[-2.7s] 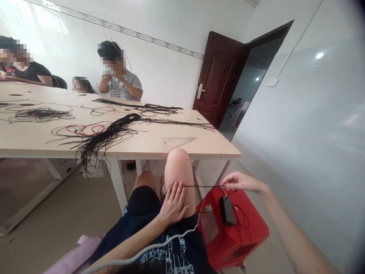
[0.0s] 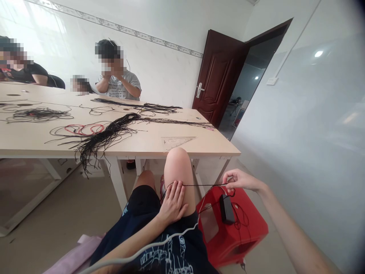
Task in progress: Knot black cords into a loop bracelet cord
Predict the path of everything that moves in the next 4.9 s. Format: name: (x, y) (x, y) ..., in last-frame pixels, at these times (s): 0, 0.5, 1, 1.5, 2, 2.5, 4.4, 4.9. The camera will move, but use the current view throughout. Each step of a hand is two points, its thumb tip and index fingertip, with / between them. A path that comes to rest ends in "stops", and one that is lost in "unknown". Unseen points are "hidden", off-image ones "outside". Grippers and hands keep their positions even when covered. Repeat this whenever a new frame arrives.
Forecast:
black twisted cord: (205, 185) (205, 183) (205, 185) (206, 184) (207, 184) (206, 184) (170, 135) (170, 135)
left hand: (187, 204)/(185, 187) (187, 203)/(184, 186) (187, 202)/(185, 185) (186, 193)/(186, 188) (187, 186)/(185, 180) (186, 189)/(186, 182) unknown
right hand: (224, 187)/(225, 185) (226, 182)/(223, 182) (226, 185)/(224, 184) (226, 186)/(223, 184) (227, 187)/(224, 185) (227, 184)/(226, 183) (181, 136)/(182, 133) unknown

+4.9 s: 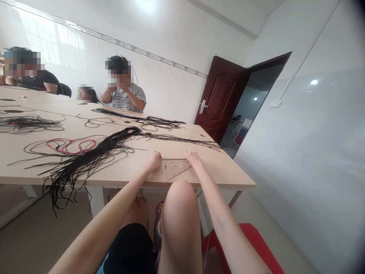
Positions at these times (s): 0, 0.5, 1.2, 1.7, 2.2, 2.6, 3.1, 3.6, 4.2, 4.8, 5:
black twisted cord: (175, 158) (175, 158) (228, 249) outside outside outside (264, 271) (262, 269) outside outside outside

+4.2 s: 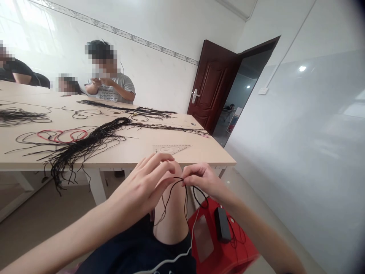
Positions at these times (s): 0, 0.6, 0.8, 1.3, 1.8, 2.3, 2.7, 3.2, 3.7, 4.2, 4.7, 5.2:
black twisted cord: (195, 195) (186, 201) (189, 208) (190, 207) (188, 207) (190, 210) (175, 212) (177, 209) (178, 206) (177, 205) (179, 206) (185, 204)
left hand: (171, 178)/(176, 180) (161, 184)/(168, 179) (168, 185)/(169, 191) (168, 190)/(171, 187) (173, 224)/(181, 218) outside/(211, 270) (173, 206)/(177, 195) (177, 204)/(178, 209) (176, 199)/(178, 201) (176, 202)/(177, 202) (176, 202)/(178, 204) (146, 180)/(146, 182)
right hand: (182, 182)/(182, 188) (181, 179)/(178, 183) (181, 194)/(181, 200) (187, 196)/(186, 203) (181, 186)/(180, 193) (179, 187)/(178, 192) (178, 204)/(175, 210) (178, 210)/(180, 217) (174, 213)/(178, 216) (178, 211)/(176, 217) (181, 209)/(184, 217) (195, 204)/(194, 213)

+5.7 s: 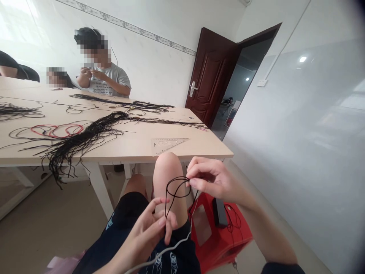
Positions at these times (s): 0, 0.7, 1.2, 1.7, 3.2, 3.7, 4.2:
black twisted cord: (180, 187) (176, 188) (176, 189) (176, 201) (180, 199) (179, 211) (178, 220)
left hand: (165, 215)/(170, 203) (164, 194)/(164, 193) (161, 203)/(167, 203) (130, 242)/(163, 215) (148, 220)/(160, 220) unknown
right hand: (189, 184)/(190, 190) (185, 185)/(185, 193) (185, 187)/(184, 193) (185, 197)/(185, 203) (191, 197)/(190, 203) (195, 211)/(192, 218) (195, 225)/(195, 232)

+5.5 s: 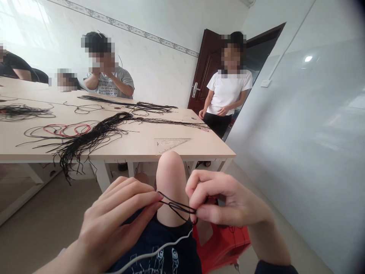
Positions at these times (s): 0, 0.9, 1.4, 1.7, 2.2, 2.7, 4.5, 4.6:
black twisted cord: (180, 208) (178, 204) (178, 209) (180, 205) (179, 201) (177, 199) (181, 189) (182, 188)
left hand: (155, 197)/(161, 202) (157, 217)/(164, 218) (162, 196)/(171, 197) (169, 202)/(178, 202) (170, 197)/(176, 205) (166, 194)/(170, 198) (160, 181)/(168, 187) (158, 184)/(165, 189)
right hand: (196, 216)/(195, 225) (193, 205)/(189, 210) (190, 205)/(185, 211) (188, 202)/(185, 210) (184, 202)/(186, 209) (184, 198)/(183, 205) (187, 190)/(185, 198) (188, 189)/(187, 197)

